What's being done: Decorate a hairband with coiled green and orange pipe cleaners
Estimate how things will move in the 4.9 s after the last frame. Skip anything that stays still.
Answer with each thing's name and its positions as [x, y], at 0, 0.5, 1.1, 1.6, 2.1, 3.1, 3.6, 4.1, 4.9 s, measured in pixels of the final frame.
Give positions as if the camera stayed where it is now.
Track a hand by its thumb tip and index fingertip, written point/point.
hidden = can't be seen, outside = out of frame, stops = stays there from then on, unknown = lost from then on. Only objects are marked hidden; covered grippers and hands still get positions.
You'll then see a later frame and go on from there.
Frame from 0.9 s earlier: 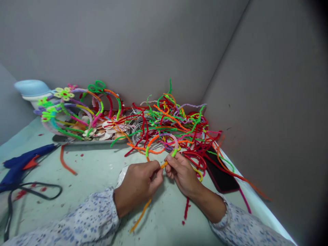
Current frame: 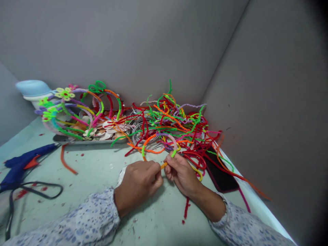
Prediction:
multicolored pipe-cleaner-wrapped hairband: [160, 135] [161, 137] [161, 138] [162, 137] [170, 125] [166, 127] [165, 127] [164, 130] [163, 130]
yellow-orange pipe cleaner: [163, 166] [163, 166] [165, 166] [165, 166] [148, 160] [149, 155] [146, 155] [146, 153] [148, 153]
left hand: [156, 173]/[156, 178] [159, 172]/[157, 176] [158, 173]/[157, 177] [158, 171]/[157, 177] [163, 173]/[165, 176] [157, 160]/[159, 164] [157, 162]/[159, 162] [157, 164]/[159, 163] [157, 162]/[159, 158]
right hand: [168, 156]/[167, 163] [168, 155]/[168, 163] [168, 156]/[167, 164] [169, 155]/[168, 162] [173, 152]/[172, 155] [169, 153]/[166, 158] [170, 153]/[166, 159] [170, 152]/[167, 160] [170, 150]/[168, 157]

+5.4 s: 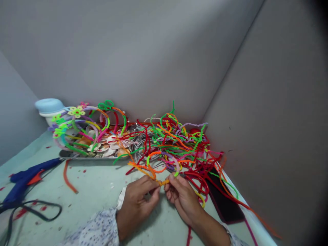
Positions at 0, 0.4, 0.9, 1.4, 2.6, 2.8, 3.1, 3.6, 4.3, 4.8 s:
multicolored pipe-cleaner-wrapped hairband: [163, 153] [166, 152] [169, 146] [171, 145] [167, 151] [166, 150] [164, 152] [164, 153] [168, 148] [168, 146]
yellow-orange pipe cleaner: [148, 174] [151, 175] [151, 172] [150, 170] [147, 172] [147, 173] [146, 177] [148, 202] [146, 185] [147, 205]
left hand: [158, 190]/[162, 191] [160, 185]/[162, 183] [160, 179]/[162, 188] [150, 170]/[150, 175] [157, 184]/[159, 185] [156, 184]/[158, 185] [157, 189]/[162, 187] [160, 198]/[165, 198] [155, 185]/[160, 182] [160, 185]/[160, 193]
right hand: [172, 174]/[168, 183] [173, 173]/[170, 180] [172, 173]/[169, 177] [173, 172]/[172, 177] [171, 173]/[168, 181] [171, 174]/[167, 183] [171, 174]/[168, 183] [171, 174]/[169, 181] [173, 174]/[171, 178] [172, 175]/[169, 179]

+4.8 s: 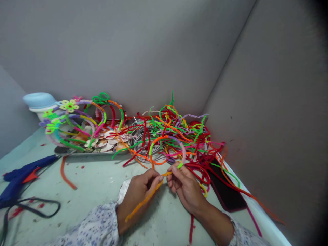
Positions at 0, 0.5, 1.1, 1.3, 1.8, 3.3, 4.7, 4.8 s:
multicolored pipe-cleaner-wrapped hairband: [168, 137] [166, 141] [165, 143] [164, 143] [165, 145] stops
yellow-orange pipe cleaner: [149, 197] [157, 207] [155, 214] [155, 215] [155, 215] [156, 207] [167, 179] [167, 179]
left hand: [162, 177]/[161, 185] [162, 182]/[160, 188] [161, 186]/[160, 192] [160, 187]/[160, 193] [162, 186]/[160, 193] [163, 184]/[165, 183] [160, 187]/[159, 194] [159, 187]/[159, 195]

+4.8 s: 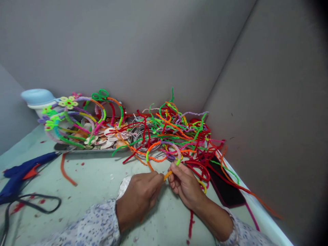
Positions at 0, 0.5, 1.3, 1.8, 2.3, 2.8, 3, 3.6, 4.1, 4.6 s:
multicolored pipe-cleaner-wrapped hairband: [164, 142] [166, 143] [173, 131] [171, 130] [169, 135] [167, 140] [168, 140] [167, 142] [165, 143] [169, 139]
yellow-orange pipe cleaner: [167, 176] [168, 177] [153, 169] [151, 164] [148, 164] [147, 170] [148, 169] [153, 185] [165, 200] [150, 189]
left hand: [159, 184]/[158, 191] [162, 184]/[161, 190] [170, 187]/[174, 193] [163, 173]/[162, 172] [162, 172]/[162, 174] [159, 173]/[164, 173] [159, 172]/[163, 169] [157, 177]/[163, 171] [159, 183]/[164, 178] [156, 170]/[160, 166]
right hand: [172, 163]/[172, 171] [173, 163]/[173, 172] [179, 161]/[175, 165] [175, 162]/[172, 166] [174, 161]/[169, 168] [174, 161]/[170, 169] [174, 161]/[170, 170] [173, 162]/[170, 171] [173, 162]/[170, 172] [176, 160]/[173, 166]

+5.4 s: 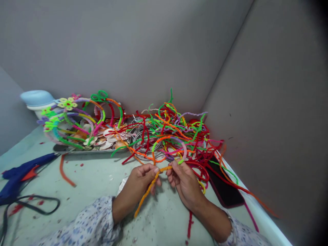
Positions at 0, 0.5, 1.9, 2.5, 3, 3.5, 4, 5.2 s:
multicolored pipe-cleaner-wrapped hairband: [170, 138] [171, 138] [170, 139] [169, 140] [169, 141] [168, 142] [167, 142] [175, 144]
yellow-orange pipe cleaner: [150, 188] [149, 186] [165, 187] [165, 187] [163, 191] [162, 190] [161, 190] [165, 170]
left hand: [161, 168]/[161, 177] [161, 170]/[162, 173] [159, 176]/[160, 180] [160, 176]/[161, 178] [158, 178]/[160, 181] [158, 179]/[160, 181] [155, 179]/[156, 184] [160, 181]/[161, 181]

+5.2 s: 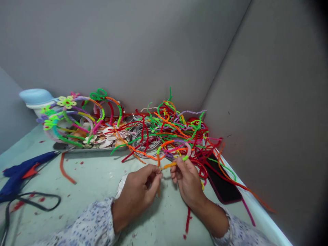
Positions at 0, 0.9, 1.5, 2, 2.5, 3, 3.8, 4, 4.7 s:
multicolored pipe-cleaner-wrapped hairband: [175, 141] [171, 141] [170, 141] [168, 141] [166, 141] [165, 143] [169, 144] [167, 145] [165, 147]
left hand: [160, 177]/[160, 178] [162, 171]/[162, 182] [159, 175]/[162, 176] [160, 176]/[162, 174] [161, 173]/[163, 172] [160, 180]/[166, 179] [159, 175]/[162, 174] [160, 182]/[165, 179] [160, 181]/[165, 180]
right hand: [179, 158]/[175, 163] [175, 161]/[172, 166] stops

